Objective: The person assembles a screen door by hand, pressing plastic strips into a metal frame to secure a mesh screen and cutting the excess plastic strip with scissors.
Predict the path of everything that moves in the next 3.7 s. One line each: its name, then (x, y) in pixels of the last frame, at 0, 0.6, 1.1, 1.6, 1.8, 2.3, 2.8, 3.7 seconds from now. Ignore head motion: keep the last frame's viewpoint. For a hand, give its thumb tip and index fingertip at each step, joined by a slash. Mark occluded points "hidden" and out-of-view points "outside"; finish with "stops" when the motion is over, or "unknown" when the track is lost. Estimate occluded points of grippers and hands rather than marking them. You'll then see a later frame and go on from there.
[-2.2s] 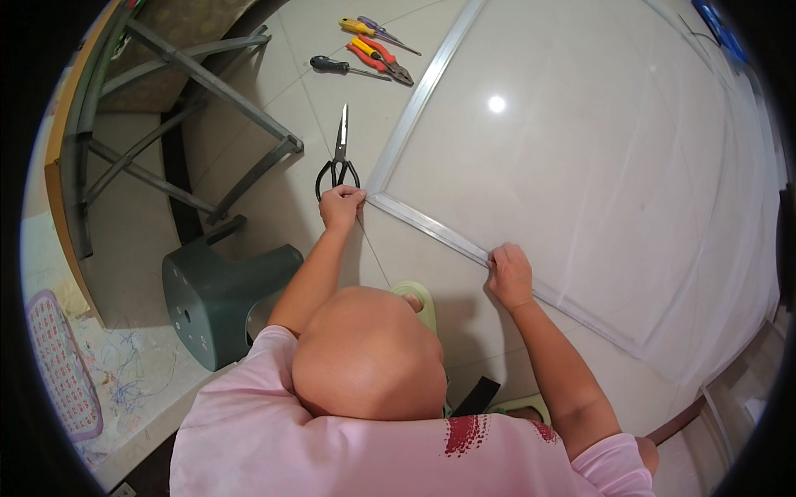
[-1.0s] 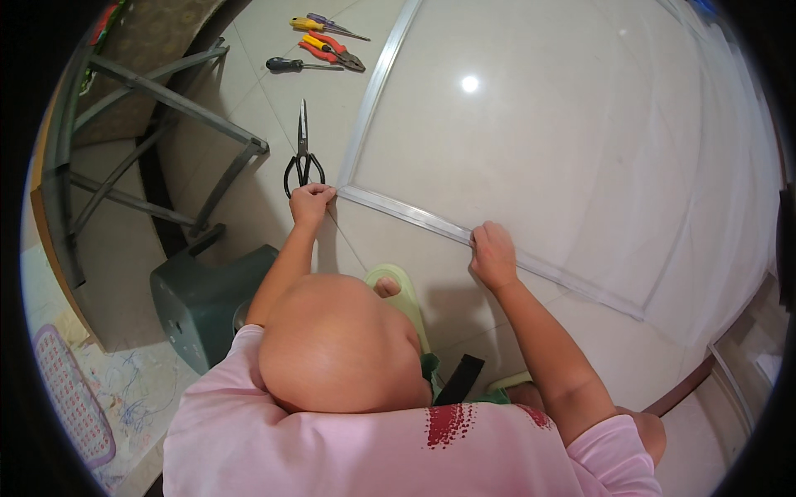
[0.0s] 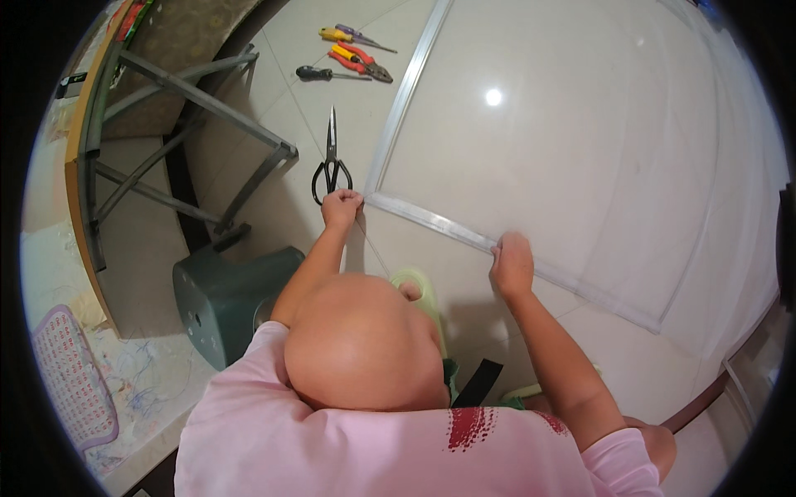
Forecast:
translucent white mesh screen: (603, 155) (619, 119) (617, 128) (619, 173) (621, 183) (609, 183) (599, 176) (612, 180)
left hand: (357, 197)/(356, 197) (397, 129)/(382, 116) (396, 117)/(385, 107) (474, 250)/(486, 242) (466, 250)/(499, 238) (466, 245)/(490, 239) (458, 249)/(495, 241) (467, 245)/(498, 245)
right hand: (492, 248)/(499, 247) (487, 250)/(495, 244) (488, 250)/(495, 245) (488, 249)/(500, 241) (507, 260)/(523, 251) (531, 274)/(531, 270) (537, 274)/(538, 269) (524, 276)/(528, 270)

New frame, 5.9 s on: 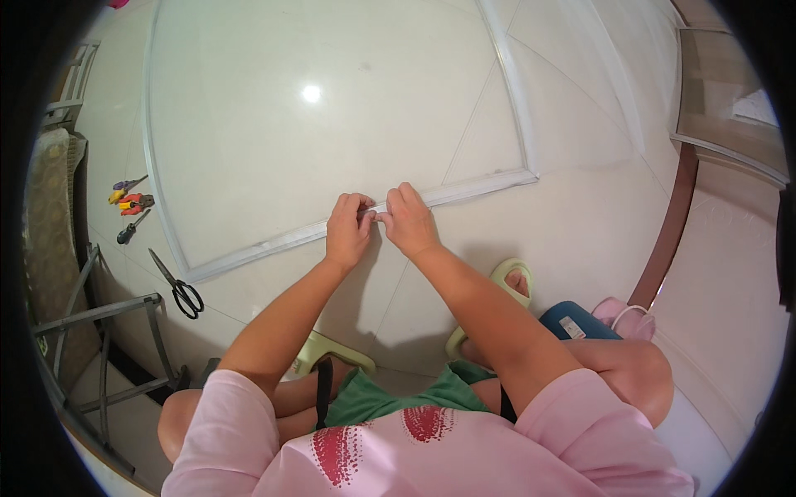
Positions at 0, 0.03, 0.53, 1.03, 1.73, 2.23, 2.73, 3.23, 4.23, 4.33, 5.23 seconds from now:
translucent white mesh screen: (392, 75) (393, 77) (400, 75) (415, 71) (423, 75) (419, 72) (423, 70) (427, 70) (428, 71) (425, 70) (419, 69)
left hand: (369, 212)/(368, 203) (370, 213)/(370, 204) (373, 226)/(401, 195) (385, 221)/(412, 193) (379, 224)/(414, 198) (381, 222)/(414, 196) (404, 219)/(434, 192) (416, 216)/(442, 185) (419, 210)/(451, 181) (416, 210)/(452, 182) (412, 217)/(454, 188)
right hand: (382, 216)/(392, 205) (383, 215)/(393, 206) (442, 196)/(441, 186) (470, 200)/(457, 181) (476, 197)/(474, 190) (511, 179)/(515, 183) (503, 173)/(502, 188) (531, 163)/(531, 172) (525, 171)/(530, 182) (524, 170)/(529, 183) (508, 204)/(500, 175)

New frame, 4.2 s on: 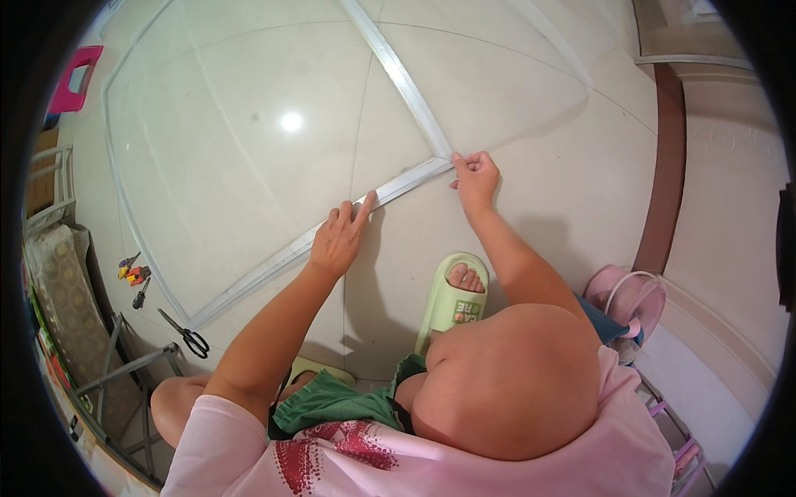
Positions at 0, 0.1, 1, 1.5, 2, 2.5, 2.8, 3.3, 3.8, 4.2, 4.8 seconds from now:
translucent white mesh screen: (311, 96) (308, 96) (303, 97) (300, 94) (265, 124) (241, 121) (247, 115) (211, 148) (205, 146) (186, 158) (181, 169)
left hand: (349, 228)/(369, 192) (345, 229)/(369, 192) (343, 237)/(371, 198) (325, 251)/(348, 212) (338, 248)/(340, 206) (266, 297)/(266, 269) (220, 308)/(211, 305) (209, 315)/(204, 323) (209, 313)/(203, 321) (208, 314)/(203, 321) (206, 320)/(206, 321)
right hand: (452, 154)/(462, 165) (451, 154)/(462, 166) (441, 195)/(419, 169) (432, 202)/(406, 172) (358, 221)/(359, 217) (351, 219)/(370, 203) (355, 214)/(360, 206) (344, 218)/(355, 209) (318, 228)/(328, 222) (230, 303)/(224, 292) (232, 300)/(224, 292)

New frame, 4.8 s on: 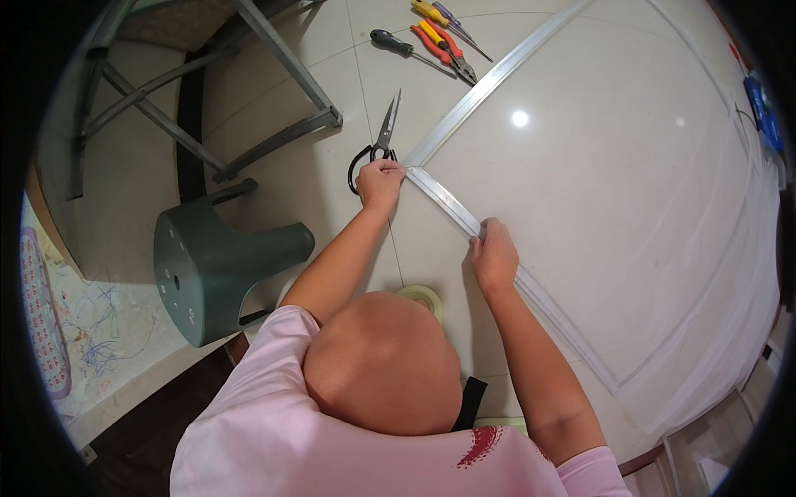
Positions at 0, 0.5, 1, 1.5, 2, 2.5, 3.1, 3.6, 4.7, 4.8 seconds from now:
black-handled scissors: (382, 143) (382, 143) (382, 143) (382, 143) (382, 143) (382, 143) (374, 140) (361, 146) (569, 303) (569, 304)
translucent white mesh screen: (634, 186) (640, 192) (636, 193) (631, 204) (629, 228) (620, 235) (617, 222) (618, 236) stops
left hand: (404, 170)/(398, 169) (402, 166)/(398, 167) (402, 166)/(396, 167) (396, 164)/(389, 166) (467, 278)/(490, 243) (463, 277)/(494, 249) (368, 176)/(354, 161) (363, 182)/(350, 174) (540, 325)/(542, 310) (540, 324)/(543, 310)
right hand: (479, 240)/(489, 229) (484, 243)/(490, 229) (487, 261)/(490, 231) (480, 271)/(486, 237) (487, 278)/(493, 247) (519, 326)/(544, 295) (513, 329)/(544, 296) (518, 329)/(550, 298) (539, 319)/(546, 304) (540, 318)/(549, 304)

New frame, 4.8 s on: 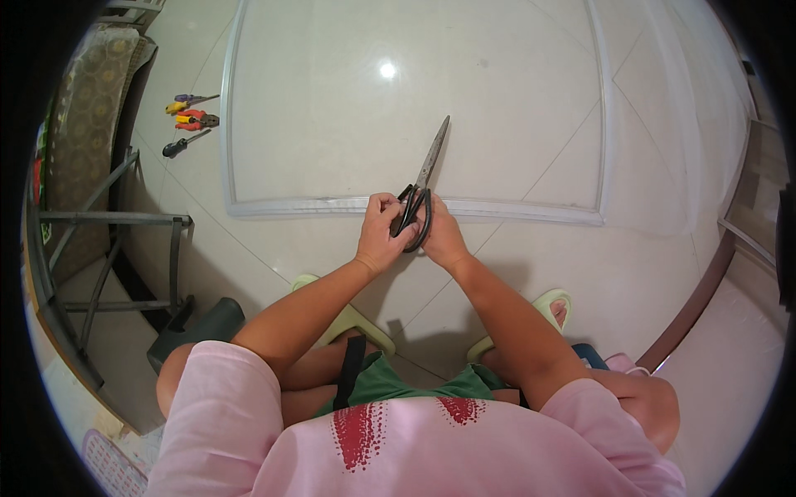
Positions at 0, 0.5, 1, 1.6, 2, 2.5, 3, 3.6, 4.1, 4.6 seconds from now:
black-handled scissors: (420, 186) (419, 181) (428, 176) (515, 173) (548, 179) (584, 191) (592, 193) (596, 193) (615, 221) (615, 209)
translucent white mesh screen: (473, 87) (473, 87) (473, 87) (478, 82) (490, 83) (473, 86) (471, 82) (473, 77) (477, 70) (477, 70)
left hand: (413, 227)/(404, 213) (417, 222)/(405, 211) (411, 217)/(397, 200) (408, 209)/(406, 205) (407, 212)/(415, 203) (389, 212)/(400, 205) (533, 221)/(548, 211) (542, 222)/(566, 210) (548, 222)/(585, 213) (555, 221)/(588, 213)
right hand: (410, 223)/(405, 204) (416, 204)/(417, 202) (414, 204)/(421, 200) (497, 199)/(509, 194) (539, 209)/(549, 198) (570, 212)/(577, 210) (578, 210)/(583, 207) (582, 208)/(586, 206) (600, 228)/(607, 235) (598, 217)/(609, 222)

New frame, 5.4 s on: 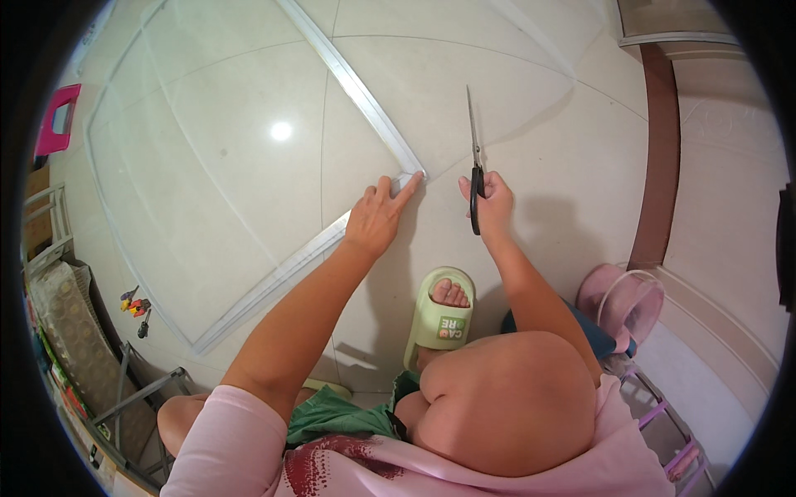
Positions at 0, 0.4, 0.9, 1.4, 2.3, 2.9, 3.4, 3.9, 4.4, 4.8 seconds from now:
black-handled scissors: (476, 163) (497, 212) (499, 237) (496, 232) (266, 259) (221, 306) (239, 291) (234, 289) (234, 291) (239, 281)
translucent white mesh screen: (280, 122) (280, 122) (280, 122) (280, 122) (243, 106) (232, 117) (239, 116) (243, 112) stops
left hand: (387, 210)/(420, 175) (394, 208)/(430, 170) (436, 194)/(443, 172) (439, 189)/(439, 169) (206, 348)/(213, 351) (209, 340)/(212, 341) (208, 340)/(212, 340) stops
right hand: (460, 176)/(478, 187) (491, 218)/(504, 236) (506, 235)/(513, 261) (495, 238)/(509, 259) (274, 279)/(290, 250) (231, 316)/(235, 301) (250, 303)/(253, 289) (249, 298)/(247, 285) (249, 300)/(244, 287) (256, 289)/(248, 277)

